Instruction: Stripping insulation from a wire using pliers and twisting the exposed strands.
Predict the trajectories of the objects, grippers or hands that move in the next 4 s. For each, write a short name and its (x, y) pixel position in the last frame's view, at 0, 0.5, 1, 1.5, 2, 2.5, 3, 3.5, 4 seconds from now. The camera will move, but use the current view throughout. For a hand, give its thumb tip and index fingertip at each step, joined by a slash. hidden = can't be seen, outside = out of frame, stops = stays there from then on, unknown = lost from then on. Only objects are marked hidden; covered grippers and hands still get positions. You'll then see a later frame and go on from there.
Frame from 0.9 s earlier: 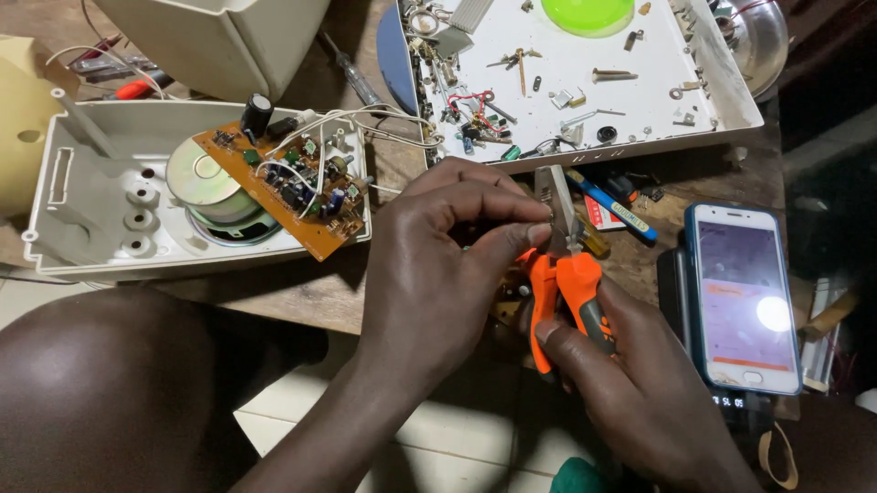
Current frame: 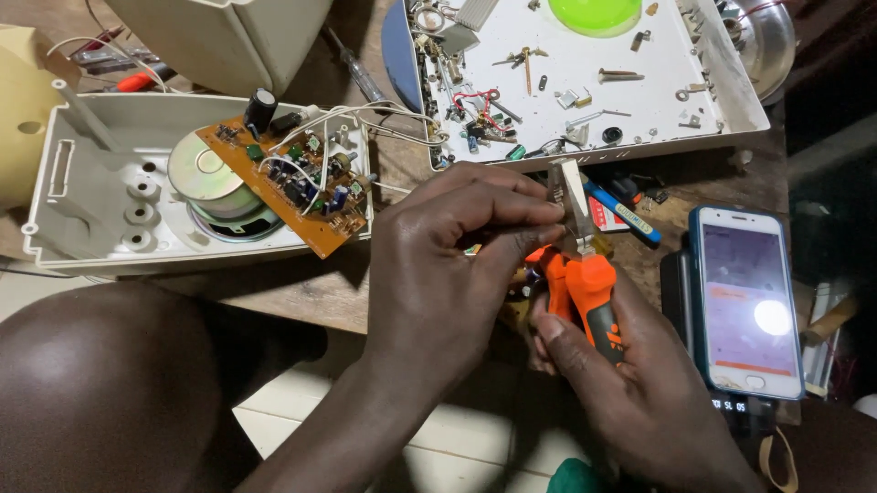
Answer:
orange-handled pliers: (581, 267) (580, 261) (573, 262) (696, 226) (671, 231) (678, 240) (590, 278) (574, 285) (575, 288)
short thin wire: (566, 220) (556, 207) (548, 205) (585, 255) (592, 276) (593, 279) (517, 183) (536, 202) (539, 203)
left hand: (542, 229)/(557, 211) (541, 212)/(546, 204) (531, 203)/(535, 194) (574, 255)/(578, 245) (579, 273)/(590, 275) (590, 282)/(591, 270) (512, 192)/(515, 174) (527, 207)/(536, 194) (526, 206)/(537, 202)
right hand: (546, 318)/(538, 305) (550, 318)/(523, 290) (549, 328)/(537, 320) (600, 273)/(628, 220) (598, 280)/(610, 232) (611, 282)/(616, 254) (574, 339)/(534, 299) (549, 337)/(534, 279) (550, 339)/(532, 314)

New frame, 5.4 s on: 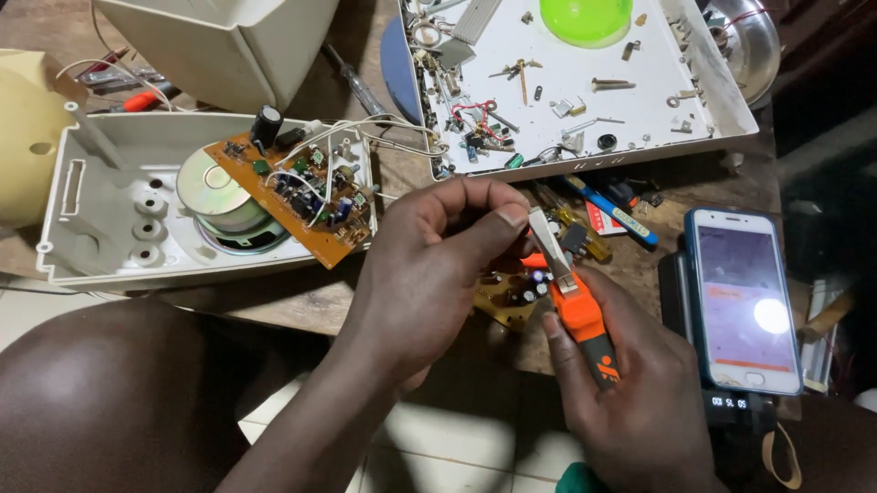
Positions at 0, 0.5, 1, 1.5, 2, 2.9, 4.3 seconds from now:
orange-handled pliers: (569, 292) (600, 295) (590, 285) (540, 265) (527, 247) (539, 257) hidden
short thin wire: (532, 211) (565, 214) (539, 205) (496, 187) (514, 191) (546, 224) (604, 270)
left hand: (522, 213)/(527, 217) (553, 224)/(560, 216) (529, 208)/(540, 194) (490, 185)/(491, 166) (509, 194)/(510, 181) (526, 219)/(550, 206) (587, 267)/(603, 248)
right hand: (554, 325)/(569, 267) (571, 321)/(559, 274) (554, 323)/(553, 282) (546, 294)/(552, 248) (529, 268)/(527, 231) (565, 251)/(559, 234) (610, 283)/(611, 285)

